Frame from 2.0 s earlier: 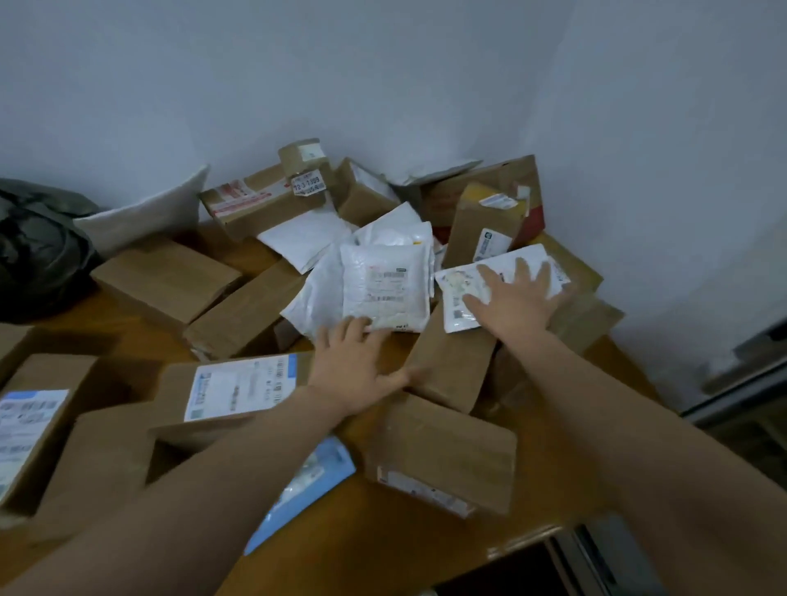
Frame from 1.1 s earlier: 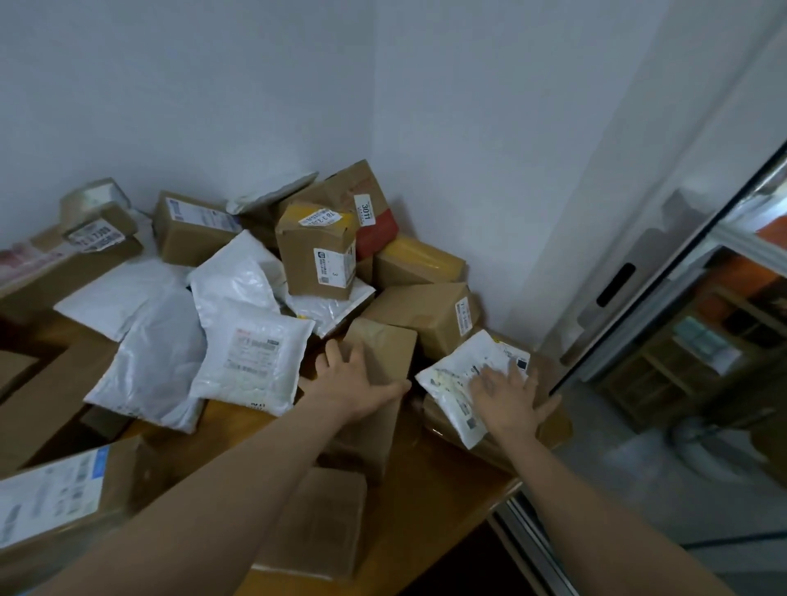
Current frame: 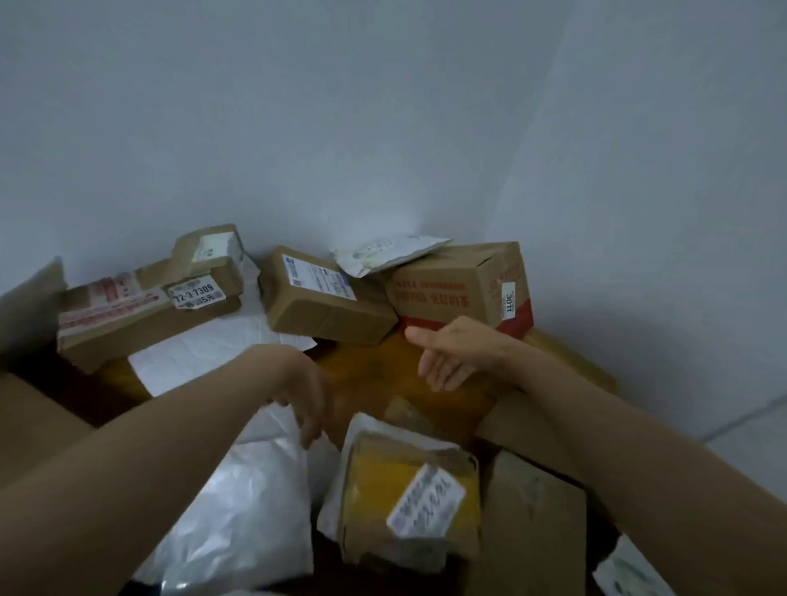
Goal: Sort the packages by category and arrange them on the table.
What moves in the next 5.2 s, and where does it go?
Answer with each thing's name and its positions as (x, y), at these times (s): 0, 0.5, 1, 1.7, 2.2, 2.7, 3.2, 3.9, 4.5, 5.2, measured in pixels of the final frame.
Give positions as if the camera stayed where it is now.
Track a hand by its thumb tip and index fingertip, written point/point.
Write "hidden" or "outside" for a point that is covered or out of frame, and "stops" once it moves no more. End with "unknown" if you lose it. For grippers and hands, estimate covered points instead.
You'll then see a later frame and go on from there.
brown and red box marked 3011: (461, 289) (444, 319) (395, 349) (413, 319) (413, 319) (397, 381) (402, 356) (459, 279) (495, 279) (495, 306)
brown box with blue-cornered label: (325, 297) (321, 288) (308, 293) (268, 334) (296, 326) (293, 327) stops
white mailer marked 2005: (387, 253) (387, 253) (387, 253) (387, 253) (387, 253) (387, 253) (387, 253) (387, 253) (387, 253) (389, 302)
large white padded mailer: (209, 347) (209, 347) (209, 347) (209, 347) (150, 403) (130, 411) stops
flat box with red-printed tape: (135, 316) (135, 316) (135, 316) (54, 365) (34, 381) (68, 365) stops
small box marked 72-3-7309: (205, 267) (205, 267) (205, 267) (100, 301) (96, 316) stops
left hand: (318, 441)/(326, 433) (382, 296)/(376, 305) (338, 307)/(318, 269) (141, 338)/(111, 315) (119, 404)/(51, 334) (285, 333)/(256, 303) (437, 400)/(378, 316) (439, 260)/(446, 270) (478, 286)/(484, 278) (369, 321)/(332, 284)
right hand: (405, 332)/(418, 368) (470, 263)/(474, 283) (376, 279)/(378, 264) (182, 360)/(178, 294) (209, 369)/(202, 341) (345, 312)/(339, 290) (444, 309)/(443, 299) (503, 276)/(491, 276) (525, 273)/(528, 258) (406, 305)/(397, 278)

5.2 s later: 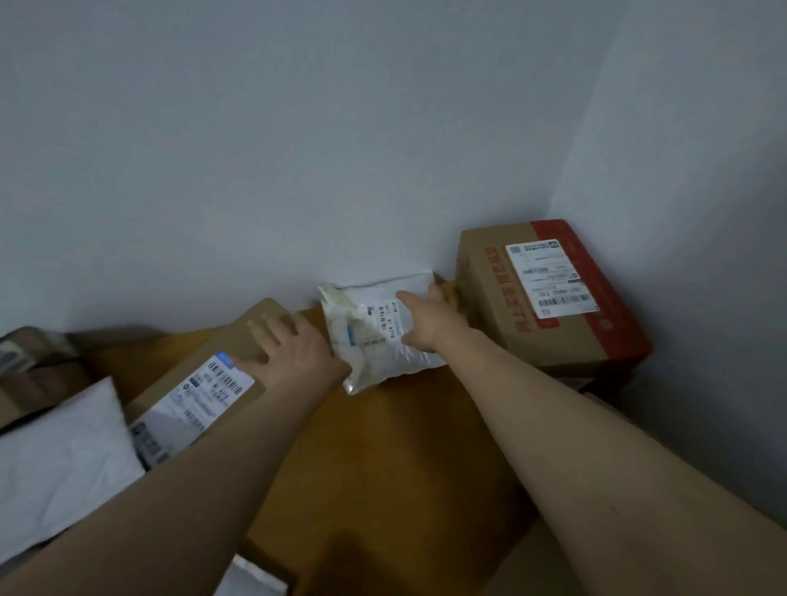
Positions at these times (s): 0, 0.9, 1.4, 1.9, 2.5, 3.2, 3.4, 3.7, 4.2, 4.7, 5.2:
brown box with blue-cornered label: (215, 387) (339, 381) (341, 370) (383, 325) (385, 338) (385, 338) (385, 338) (385, 338) (382, 330) (385, 334) (425, 330)
white mailer marked 2005: (381, 329) (515, 231) (533, 273) stops
small box marked 3005: hidden hidden hidden hidden outside outside (88, 422) (219, 342) (220, 381) (290, 357) (259, 349)
large white padded mailer: (61, 467) (61, 467) (61, 467) (61, 467) outside outside outside outside stops
white plastic mailer: outside outside outside outside outside outside (92, 510) (224, 407) (156, 449) stops
left hand: (341, 365)/(291, 309) (354, 407)/(393, 347) (302, 411)/(306, 351) (268, 436)/(215, 337) outside outside outside (122, 458)/(118, 428) (181, 374)/(159, 308) (292, 385)/(277, 305) (270, 370)/(237, 313)
right hand: (407, 334)/(399, 290) (559, 262)/(557, 210) (356, 436)/(334, 338) (352, 352)/(369, 335) outside/(16, 477) outside/(6, 446) (98, 473)/(148, 396) (241, 370)/(274, 376) (319, 364)/(320, 315) (357, 360)/(383, 310) (367, 354)/(427, 310)

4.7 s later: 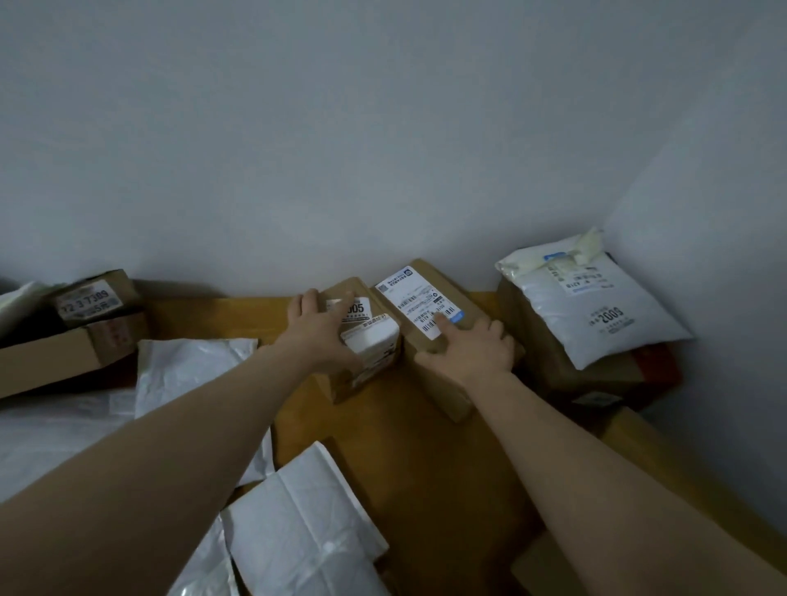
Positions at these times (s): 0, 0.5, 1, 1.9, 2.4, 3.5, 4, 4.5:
brown box with blue-cornered label: (437, 329) (472, 332) (489, 333) stops
box with yellow-taped side and white label: (676, 473) (676, 473) (665, 508) (672, 487) (682, 483) stops
brown box with red-logo label: (622, 595) (622, 595) (622, 595) outside outside (590, 577) outside outside
small box marked 3005: (357, 335) (327, 324) (309, 323) stops
left hand: (360, 361)/(352, 286) (340, 344)/(314, 288) (523, 426)/(507, 401) (685, 576)/(626, 522) (624, 548)/(545, 524) (539, 524)/(492, 491) outside outside/(556, 568)
right hand: (418, 348)/(442, 307) (427, 345)/(483, 314) (634, 394)/(620, 381) (696, 520)/(679, 512) (755, 590)/outside outside/(618, 560) outside outside

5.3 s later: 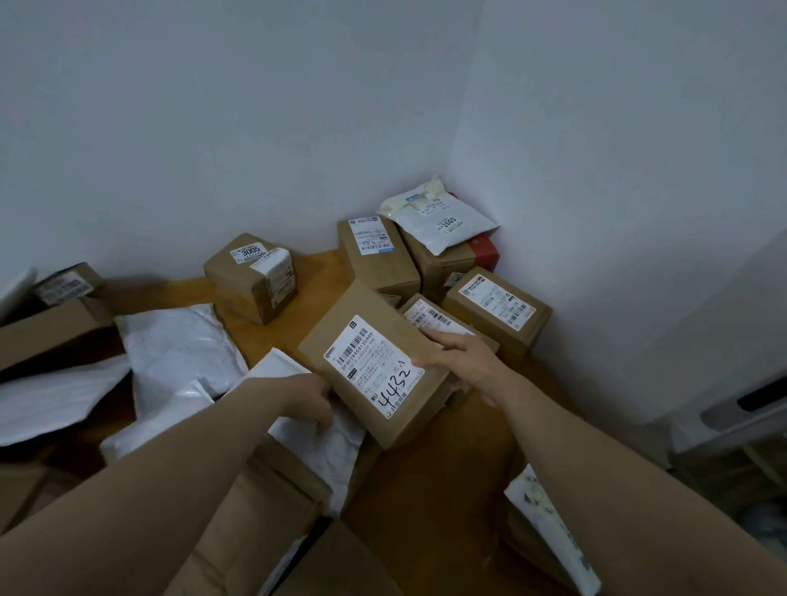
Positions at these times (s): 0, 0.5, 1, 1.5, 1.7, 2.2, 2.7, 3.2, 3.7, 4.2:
small dented box with yellow-taped end: (246, 516) (246, 516) (246, 516) (246, 516) (246, 516) (246, 516) (246, 516) (246, 516) (246, 516) (217, 522)
brown box marked 4432: (375, 362) (374, 377) (391, 348) (376, 340) stops
brown box with red-logo label: (445, 327) (445, 327) (451, 323) (463, 323) stops
small box marked 3005: (251, 278) (251, 278) (251, 278) (254, 272) (257, 273) (316, 247) (313, 261) (320, 252) stops
left hand: (334, 414)/(334, 396) (346, 371)/(341, 366) (363, 336)/(357, 329) (269, 294)/(200, 255) (266, 294)/(195, 249) (293, 268)/(275, 232) (282, 254)/(274, 246) (256, 272)/(259, 258) (246, 382)/(241, 380) (207, 425)/(210, 426)
right hand: (412, 361)/(418, 326) (416, 367)/(414, 356) (441, 317)/(453, 335) (320, 283)/(315, 262) (309, 273)/(301, 249) (331, 255)/(328, 231) (330, 229)/(336, 221) (313, 262)/(306, 240) (263, 377)/(268, 367) (195, 401)/(222, 383)

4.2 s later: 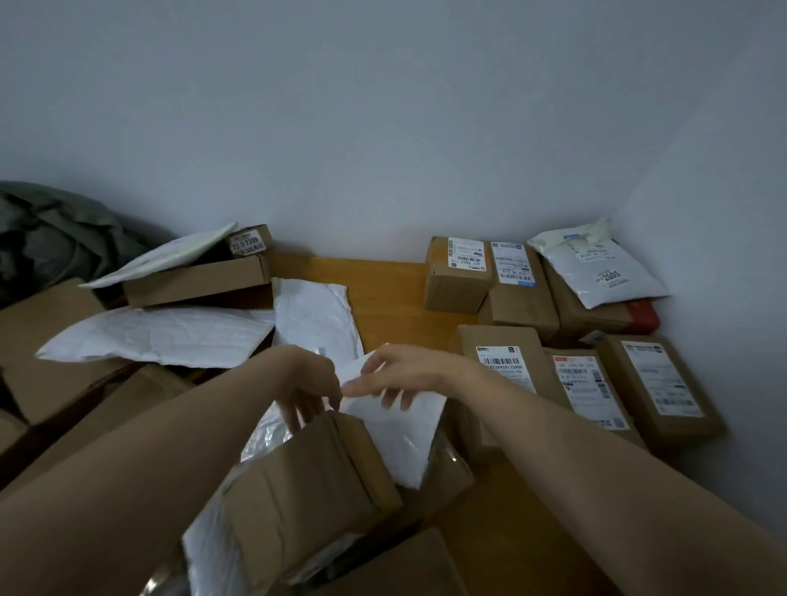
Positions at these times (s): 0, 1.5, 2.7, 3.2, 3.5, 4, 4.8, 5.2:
small dented box with yellow-taped end: (310, 494) (396, 269) stops
narrow brown box with wraparound label: (430, 485) (430, 485) (430, 485) (430, 485) (430, 485) (430, 485) (381, 456) (430, 380)
small white padded envelope: (354, 372) (354, 372) (354, 372) (416, 396) (401, 331) (397, 347) stops
square glossy white mailer: (400, 430) (400, 430) (400, 430) (363, 413) (351, 378) (303, 393) (298, 384) (298, 384)
left hand: (335, 408)/(331, 407) (324, 318)/(263, 295) (289, 316)/(276, 311) (416, 409)/(375, 349) (361, 346)/(359, 320) (269, 361)/(287, 316) (374, 465)/(364, 412) (402, 426)/(389, 341)
right hand: (342, 389)/(357, 374) (393, 303)/(380, 258) (397, 333)/(390, 338) (396, 366)/(401, 368) (397, 316)/(405, 312) (419, 386)/(400, 371) (437, 478)/(409, 394) (498, 433)/(531, 358)

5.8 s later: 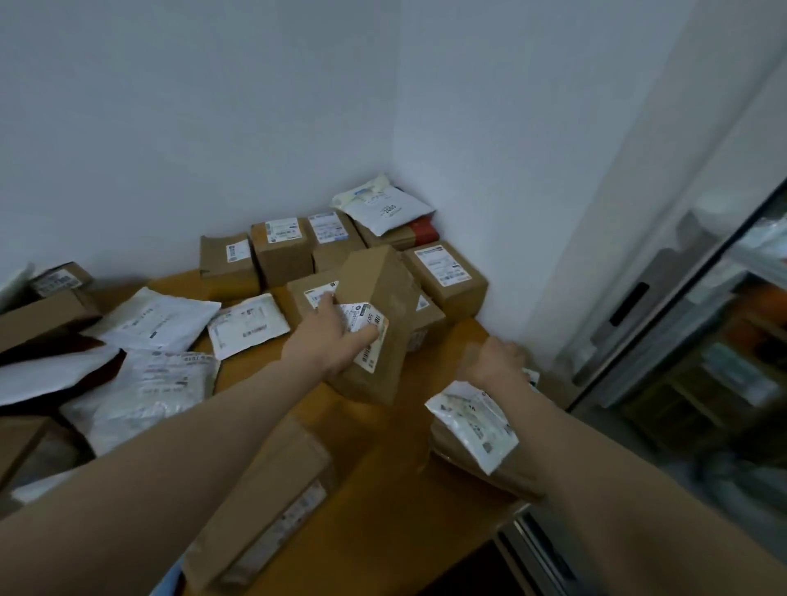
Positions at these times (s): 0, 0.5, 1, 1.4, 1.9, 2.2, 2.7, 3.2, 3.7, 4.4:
white mailer with yellowish tape and barcodes: (473, 424) (478, 402) (490, 363) (490, 352) (492, 368) (515, 369) (458, 352) (340, 425) (317, 511) (337, 521)
narrow brown box with wraparound label: (373, 322) (395, 405) (419, 401) (410, 399) (423, 402) (434, 397) (434, 390) (424, 386) stops
taped brown box with orange-marked label: (262, 506) (262, 506) (262, 506) (262, 506) (262, 506) (262, 506) (262, 506) (265, 503) (294, 390) (355, 407)
wide flat brown box: (498, 436) (493, 413) (498, 374) stops
left hand: (379, 321)/(333, 288) (425, 393)/(380, 374) (439, 389)/(390, 379) (418, 396)/(382, 397) (414, 401)/(407, 401) (429, 393)/(418, 384) (413, 396)/(389, 357) (308, 511)/(267, 394) (294, 367)/(274, 371) (345, 406)/(338, 408)
right hand: (458, 371)/(490, 346) (470, 412)/(526, 390) (472, 405)/(481, 364) (498, 382)/(490, 361) (514, 409)/(494, 375) (538, 402)/(523, 370) (487, 396)/(480, 367) (370, 457)/(368, 432) (376, 528)/(355, 518) (327, 456)/(359, 396)

